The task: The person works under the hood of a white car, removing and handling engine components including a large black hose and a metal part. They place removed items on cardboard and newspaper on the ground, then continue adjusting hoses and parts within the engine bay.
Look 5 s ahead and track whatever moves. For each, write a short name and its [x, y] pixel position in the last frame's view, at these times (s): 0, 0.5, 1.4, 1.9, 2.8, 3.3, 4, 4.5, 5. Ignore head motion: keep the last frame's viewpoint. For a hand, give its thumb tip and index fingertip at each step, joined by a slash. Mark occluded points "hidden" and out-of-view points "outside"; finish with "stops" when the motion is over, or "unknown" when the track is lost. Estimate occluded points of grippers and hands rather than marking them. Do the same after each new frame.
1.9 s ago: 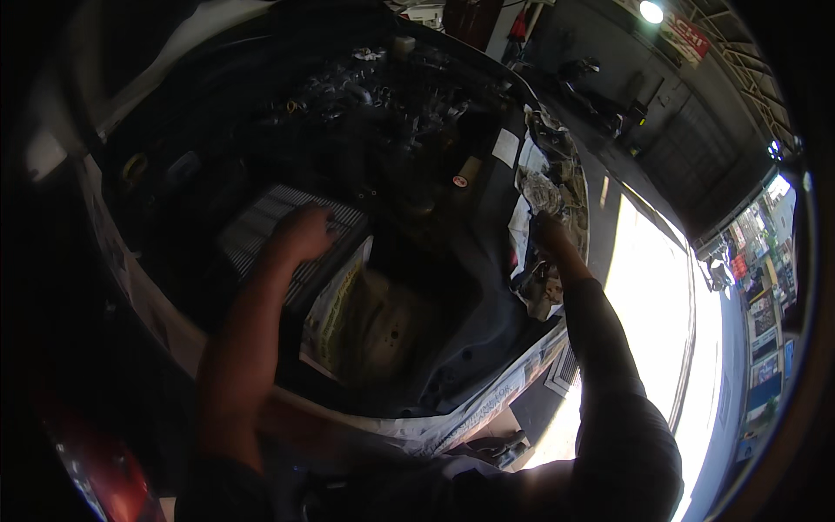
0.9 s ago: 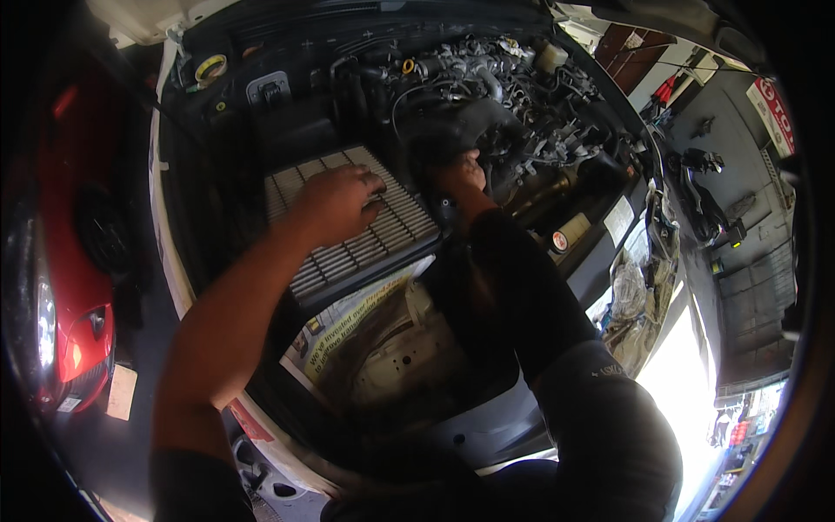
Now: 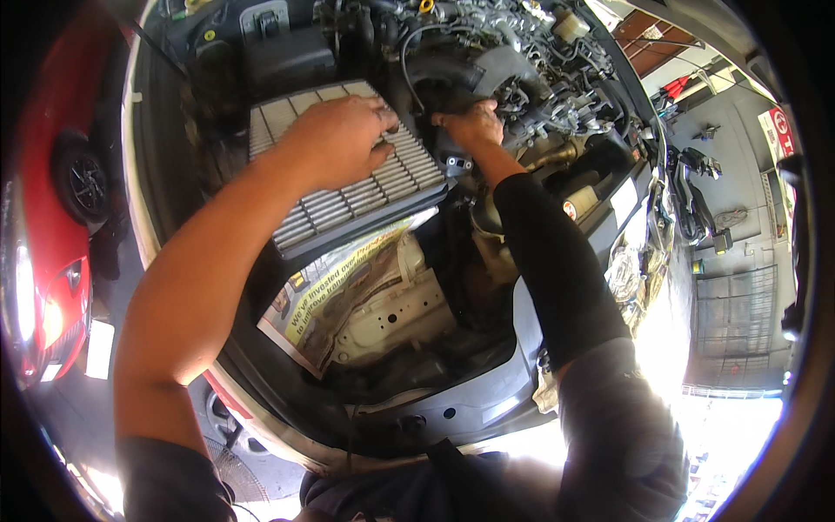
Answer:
left hand: [388, 149]/[387, 122] [384, 151]/[383, 126] [397, 160]/[403, 122] [443, 70]/[443, 44] [433, 72]/[438, 47] [432, 79]/[443, 59] [434, 76]/[439, 49] [439, 84]/[446, 56] [459, 99]/[454, 62]
right hand: [432, 120]/[490, 108] [438, 111]/[496, 103] [438, 119]/[500, 107] [434, 117]/[485, 111] [439, 112]/[507, 103] [432, 105]/[500, 100] [425, 108]/[489, 96] [439, 97]/[505, 96] [440, 97]/[494, 99]

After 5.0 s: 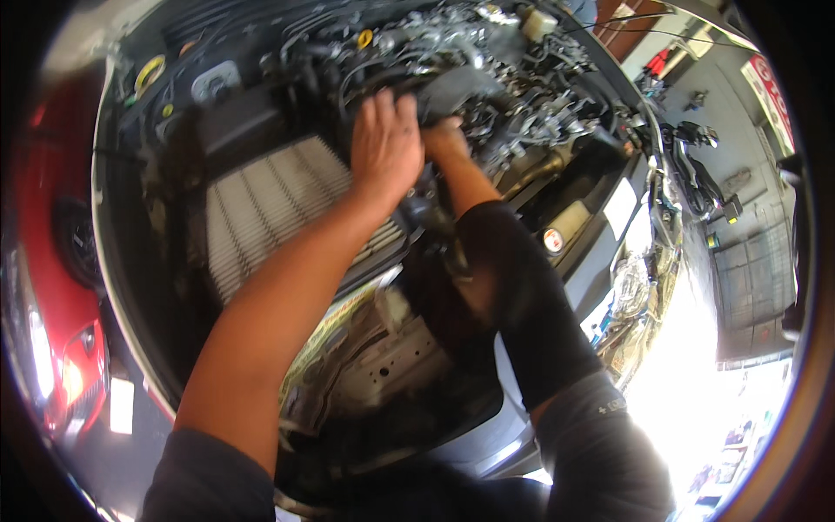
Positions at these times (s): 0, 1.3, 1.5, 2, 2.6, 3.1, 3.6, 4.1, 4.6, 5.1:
large curved black intake hose: [433, 110] [422, 108] [421, 109] [411, 107] [426, 110] [431, 115] [423, 107] [429, 109] [495, 92] [754, 309]
short black rubber hose: hidden hidden hidden hidden hidden hidden [376, 106] [385, 113] [390, 113] [358, 125]
left hand: [414, 137]/[400, 98] [423, 181]/[419, 146] [416, 180]/[416, 157] [415, 175]/[409, 161] [381, 124]/[371, 87] [373, 130]/[372, 94] [379, 124]/[383, 87] [378, 126]/[380, 88] [381, 126]/[387, 88] [437, 217]/[425, 210]
right hand: [401, 134]/[462, 124] [408, 124]/[442, 130] [401, 135]/[426, 130] [390, 147]/[399, 136] [399, 139]/[405, 124] [403, 129]/[415, 110] [412, 77]/[428, 85] [420, 78]/[436, 84] outside [797, 270]/[788, 199]

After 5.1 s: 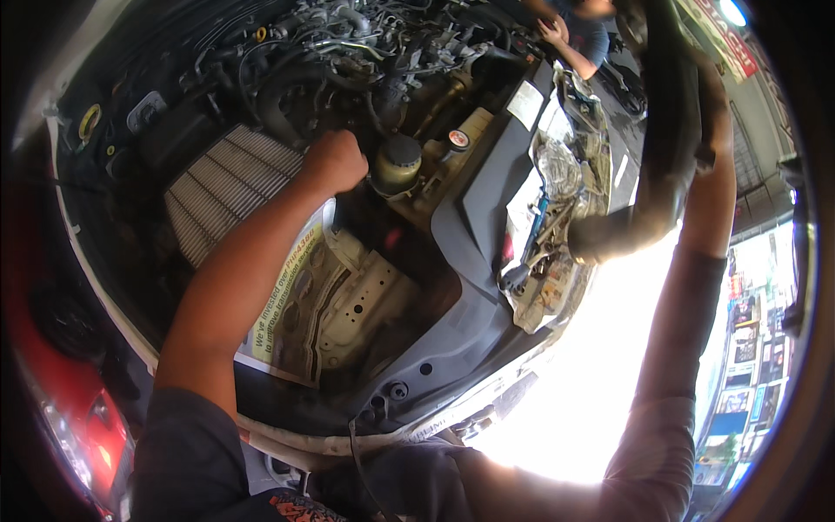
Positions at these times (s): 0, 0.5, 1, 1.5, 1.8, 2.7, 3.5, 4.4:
large curved black intake hose: [668, 130] [685, 342] [593, 439] [586, 428] [569, 423] [588, 430] [589, 474] [565, 505]
left hand: [356, 155]/[346, 154] [377, 222]/[376, 212] [382, 191]/[383, 179] [377, 207]/[379, 195] [377, 217]/[380, 204] [374, 270]/[389, 243] [560, 464]/[575, 454] [512, 488]/[550, 471]
right hand: [696, 80]/[663, 30] [703, 309]/[688, 309] [617, 388]/[600, 391] [601, 389]/[584, 393] [598, 396]/[581, 399] [638, 435]/[635, 420] [639, 486]/[636, 468] [610, 497]/[607, 484]

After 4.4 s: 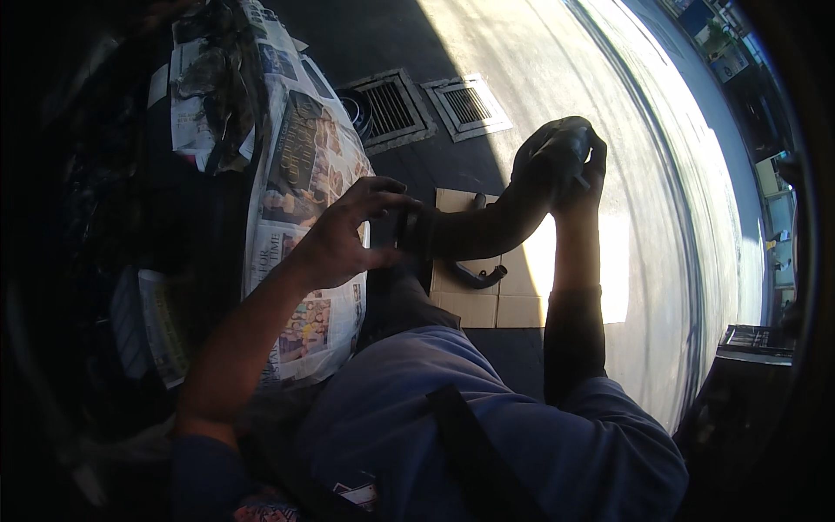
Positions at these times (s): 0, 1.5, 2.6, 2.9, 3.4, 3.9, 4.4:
large curved black intake hose: [526, 202] [538, 212] [534, 178] [525, 187] [518, 242] [493, 285] [473, 271]
left hand: [404, 259]/[414, 201] [449, 296]/[451, 235] [437, 295]/[434, 238] [431, 310]/[431, 237] [343, 257]/[334, 200] [324, 264]/[316, 219] [353, 233]/[351, 191]
right hand: [593, 135]/[564, 128] [574, 147]/[542, 155] [562, 96]/[525, 97] [563, 106]/[538, 103] [515, 213]/[510, 218] [477, 264]/[484, 268] [471, 292]/[476, 289]

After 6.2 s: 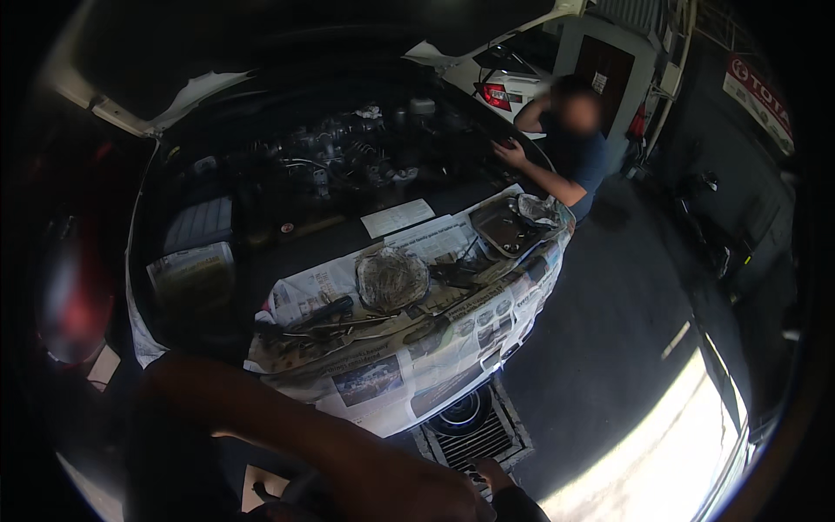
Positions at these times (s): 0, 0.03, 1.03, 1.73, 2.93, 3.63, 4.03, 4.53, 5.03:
small dark metal part: hidden hidden [561, 289] hidden hidden hidden [498, 325] [502, 302] [509, 248]
left hand: outside outside [668, 368]/[661, 342] [684, 360]/[673, 349] [662, 341]/[654, 333] [647, 396]/[620, 393] [334, 298]/[321, 297] [356, 230]/[349, 215] [364, 214]/[349, 206]
right hand: [466, 462]/[469, 460] [465, 460]/[469, 456] [562, 314]/[549, 301] [666, 324]/[650, 342] [701, 306]/[685, 302] [677, 335]/[665, 349] [492, 344]/[483, 339] [490, 309]/[492, 303] [499, 253]/[502, 246]

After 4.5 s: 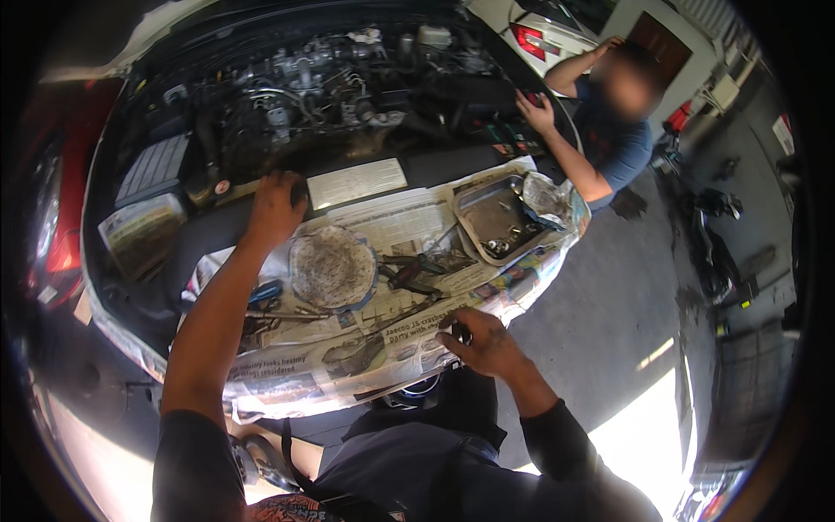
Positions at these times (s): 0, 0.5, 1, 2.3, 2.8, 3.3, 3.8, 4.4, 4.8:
small dark metal part: [461, 331] [491, 257] [488, 205] hidden hidden hidden hidden hidden hidden
left hand: [302, 198]/[296, 177] [320, 174]/[304, 162] [308, 192]/[294, 176] [317, 195]/[310, 192] [383, 112]/[373, 110] [376, 108]/[370, 118] [384, 130]/[372, 130] stops
right hand: [443, 339]/[448, 328] [476, 262]/[483, 250] [478, 209]/[479, 203] [284, 194]/[287, 194] [292, 204]/[296, 211] [296, 208]/[302, 218] unknown

